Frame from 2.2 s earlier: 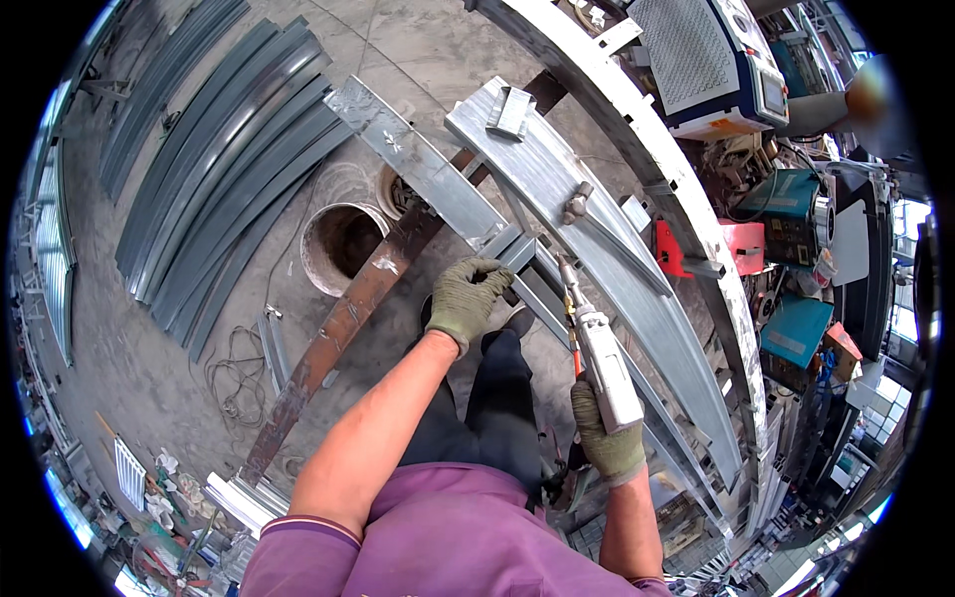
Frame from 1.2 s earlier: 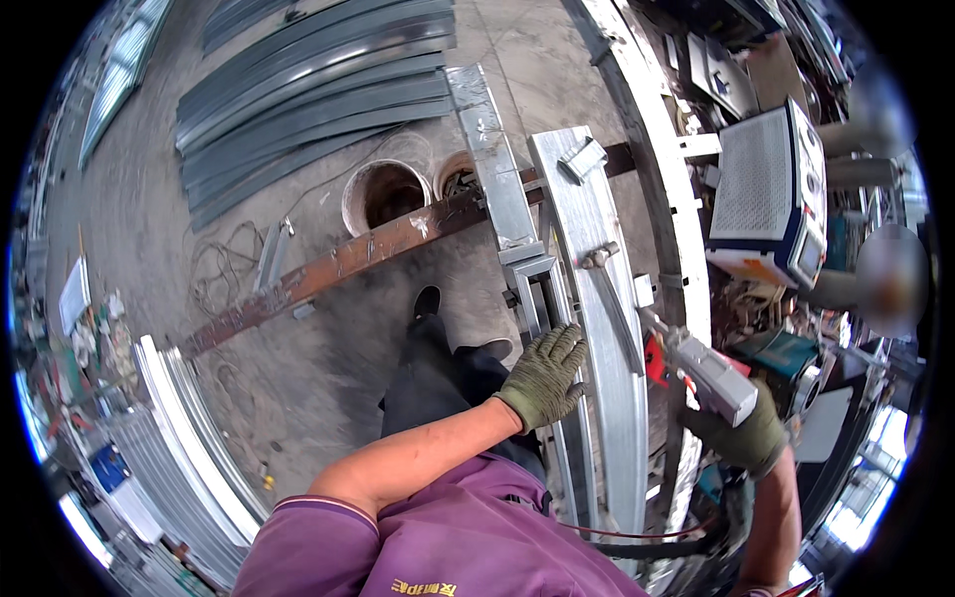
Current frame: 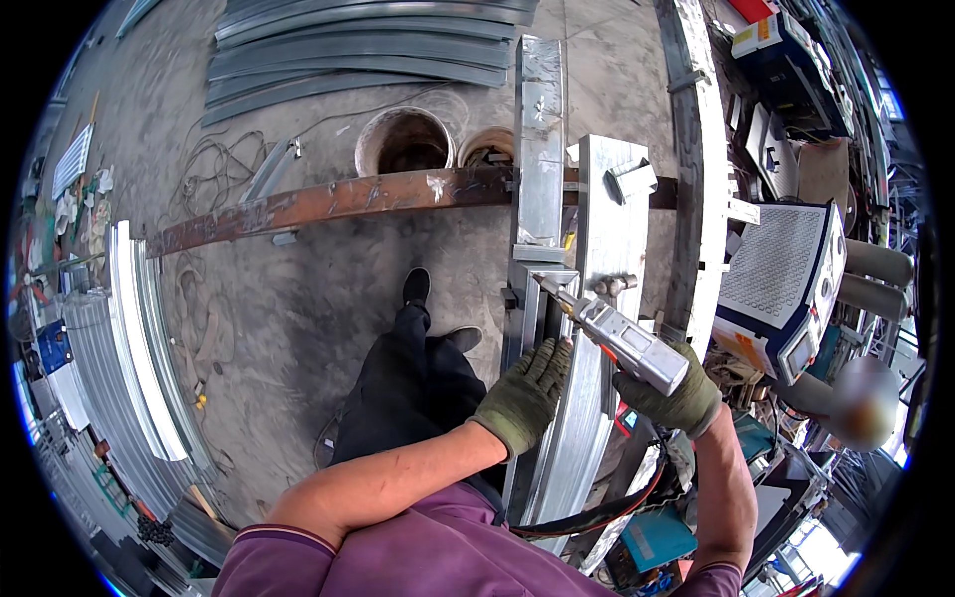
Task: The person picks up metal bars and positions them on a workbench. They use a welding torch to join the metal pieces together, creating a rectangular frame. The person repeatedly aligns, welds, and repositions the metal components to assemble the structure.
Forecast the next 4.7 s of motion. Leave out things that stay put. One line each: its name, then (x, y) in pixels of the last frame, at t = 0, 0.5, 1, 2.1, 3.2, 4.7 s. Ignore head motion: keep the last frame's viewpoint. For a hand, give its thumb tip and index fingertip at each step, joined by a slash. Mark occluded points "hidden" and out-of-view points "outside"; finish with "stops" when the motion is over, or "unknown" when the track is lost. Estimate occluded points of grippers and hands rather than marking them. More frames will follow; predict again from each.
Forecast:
silver handheld welding torch: (627, 340) (624, 338) (624, 341) (622, 343) (625, 348) (639, 377)
right hand: (621, 384)/(626, 368) (620, 382)/(624, 362) (619, 383)/(626, 366) (618, 384)/(625, 366) (622, 389)/(627, 369) (627, 420)/(630, 398)

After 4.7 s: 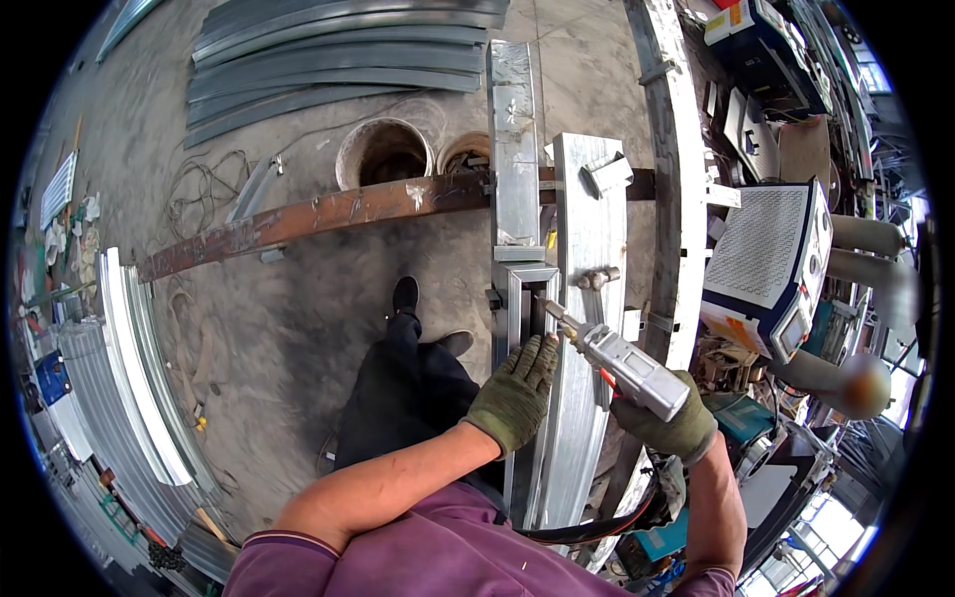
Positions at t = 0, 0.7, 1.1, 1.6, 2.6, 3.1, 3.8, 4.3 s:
silver handheld welding torch: (627, 367) (613, 416) (602, 437) (583, 405) (486, 332) (489, 481) (520, 512) (451, 467)
long rectangular metal frame: (525, 418) (525, 418) (525, 418) (525, 418) (503, 500) (491, 491) (495, 492) (475, 523)
left hand: (542, 398)/(553, 351) (572, 505)/(581, 474) (555, 522)/(558, 513) (517, 468)/(537, 468) (475, 408)/(485, 391) (471, 496)/(488, 467) (475, 510)/(497, 480) (434, 495)/(440, 468)
right hand: (617, 410)/(620, 388) (579, 444)/(583, 437) (566, 460)/(578, 452) (533, 414)/(552, 405) (511, 515)/(521, 515) (491, 549)/(499, 543) (499, 559)/(501, 555) (492, 568)/(489, 564)

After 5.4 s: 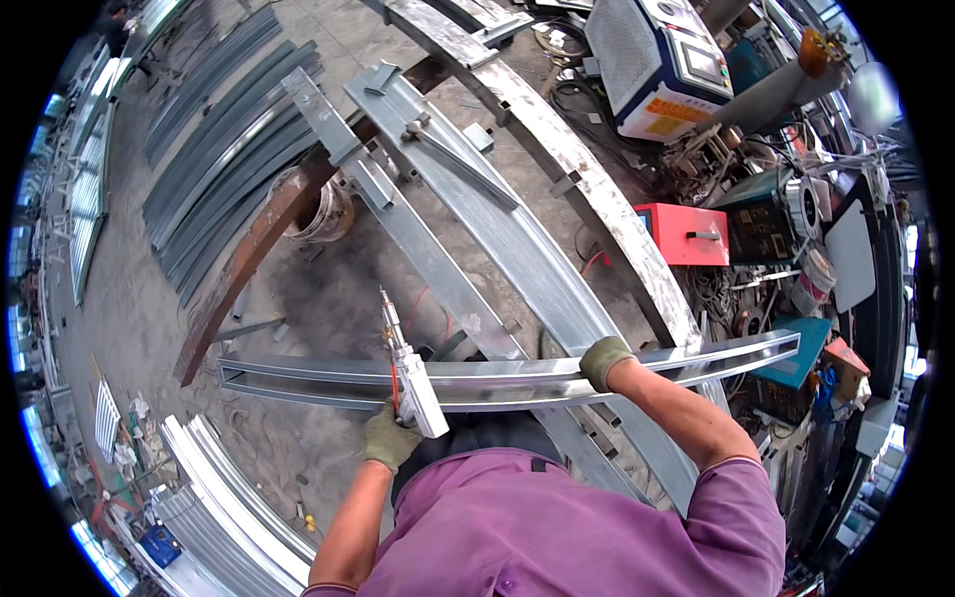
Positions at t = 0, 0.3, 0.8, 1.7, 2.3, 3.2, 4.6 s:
silver handheld welding torch: (415, 385) (433, 379) (460, 364) (475, 352) (464, 339) (368, 379) (310, 379)
long rectangular metal frame: (515, 384) (509, 392) (475, 395) (455, 372) (459, 368) (436, 384) (363, 410)
left hand: (424, 420)/(402, 399) (439, 421)/(415, 403) (449, 416)/(436, 404) (450, 404)/(437, 371) (452, 394)/(443, 383) (397, 411)/(388, 394) (357, 426)/(349, 401)
right hand: (598, 377)/(597, 375) (604, 383)/(605, 378) (517, 419)/(527, 395) (527, 371)/(535, 354) (514, 358)/(532, 340) (546, 379)/(520, 325) (319, 416)/(320, 390)

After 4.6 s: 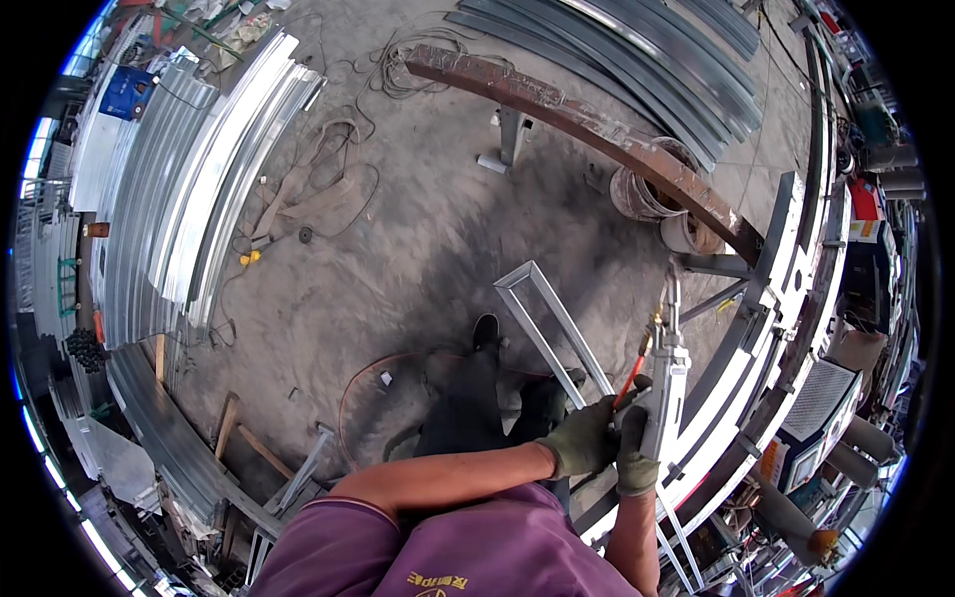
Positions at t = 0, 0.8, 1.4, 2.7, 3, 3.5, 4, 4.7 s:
silver handheld welding torch: (667, 388) (594, 375) (600, 370) (622, 368) (602, 372) (603, 371) (599, 370) (611, 359)
long rectangular metal frame: (609, 418) (592, 405) (591, 388) (593, 394) (590, 394) (592, 393) (594, 395) (593, 404)
left hand: (623, 444)/(615, 402) (534, 308)/(507, 268) (543, 303)/(516, 271) (508, 322)/(482, 293) (516, 295)/(513, 281) (533, 308)/(512, 276) (521, 292)/(515, 279) (525, 295)/(508, 269)
right hand: (628, 410)/(639, 386) (568, 402)/(575, 384) (570, 394)/(576, 383) (588, 392)/(592, 385) (575, 397)/(580, 385) (576, 394)/(581, 382) (568, 397)/(578, 384) (579, 378)/(586, 372)

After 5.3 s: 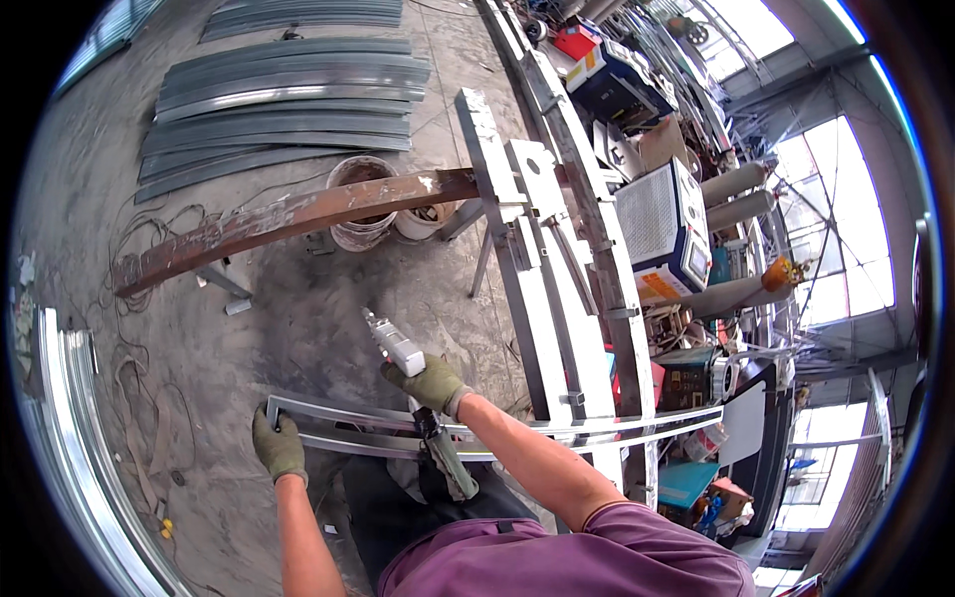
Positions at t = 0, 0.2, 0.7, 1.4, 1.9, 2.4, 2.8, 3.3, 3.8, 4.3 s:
silver handheld welding torch: (395, 345) (404, 358) (313, 416) (217, 468) (233, 431) (229, 506) (294, 495) (338, 514) (312, 512) (349, 494)
long rectangular metal frame: (485, 442) (416, 437) stops
ball-peen hammer with metal handle: (569, 257) (569, 257) (569, 257) (591, 230) (421, 254) (367, 364) (371, 382) (359, 385) stops
left hand: (280, 418)/(261, 405) (316, 433)/(277, 413) (411, 452)/(402, 453) (288, 453)/(273, 452) (301, 444)/(284, 438) (267, 514)/(269, 491) (344, 523)/(350, 503) (378, 532)/(380, 505) (355, 535)/(333, 501) (395, 530)/(375, 499)
right hand: (382, 370)/(393, 366) (395, 384)/(410, 379) (516, 326)/(521, 307) (593, 248)/(591, 258) (451, 302)/(447, 300) (396, 398)/(398, 398) (401, 412)/(405, 409) (388, 413)/(394, 410) stops

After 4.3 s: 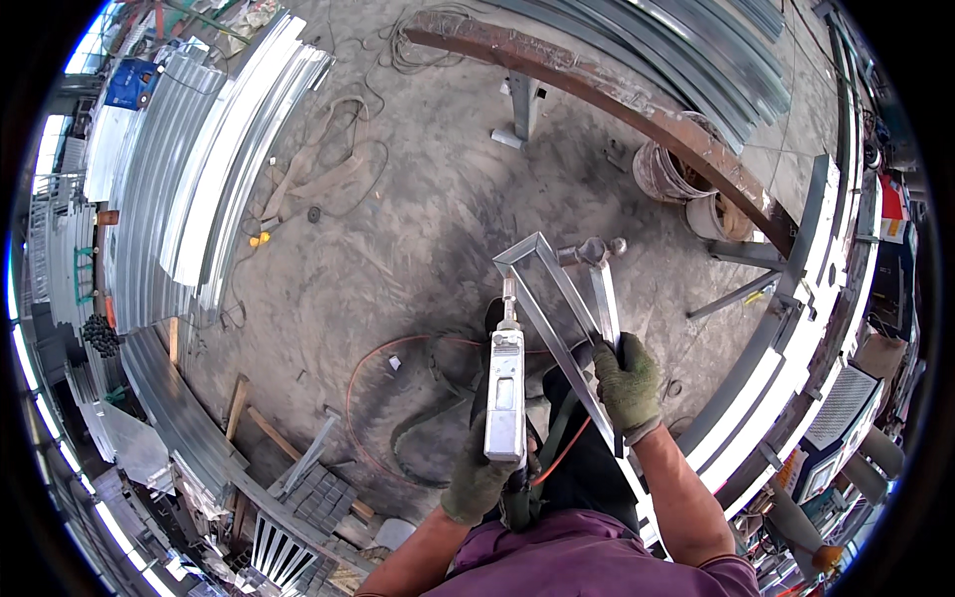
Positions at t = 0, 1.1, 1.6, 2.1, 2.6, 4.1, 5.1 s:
silver handheld welding torch: (506, 385) (513, 381) (516, 382) (518, 384) (521, 381) (663, 390) (679, 409)
ball-peen hammer with metal handle: (604, 298) (605, 298) (606, 298) (606, 298) (607, 300) (672, 169) (509, 101)
left hand: (515, 460)/(515, 410) (525, 451)/(520, 408) (531, 454)/(526, 406) (531, 455)/(525, 411) (531, 453)/(522, 404) (615, 430)/(621, 390) (634, 429)/(639, 397)
right hand: (598, 350)/(603, 346) (598, 349)/(604, 347) (599, 349)/(605, 345) (599, 348)/(606, 348) (601, 346)/(606, 350) (696, 227)/(698, 238) (559, 155)/(583, 139)

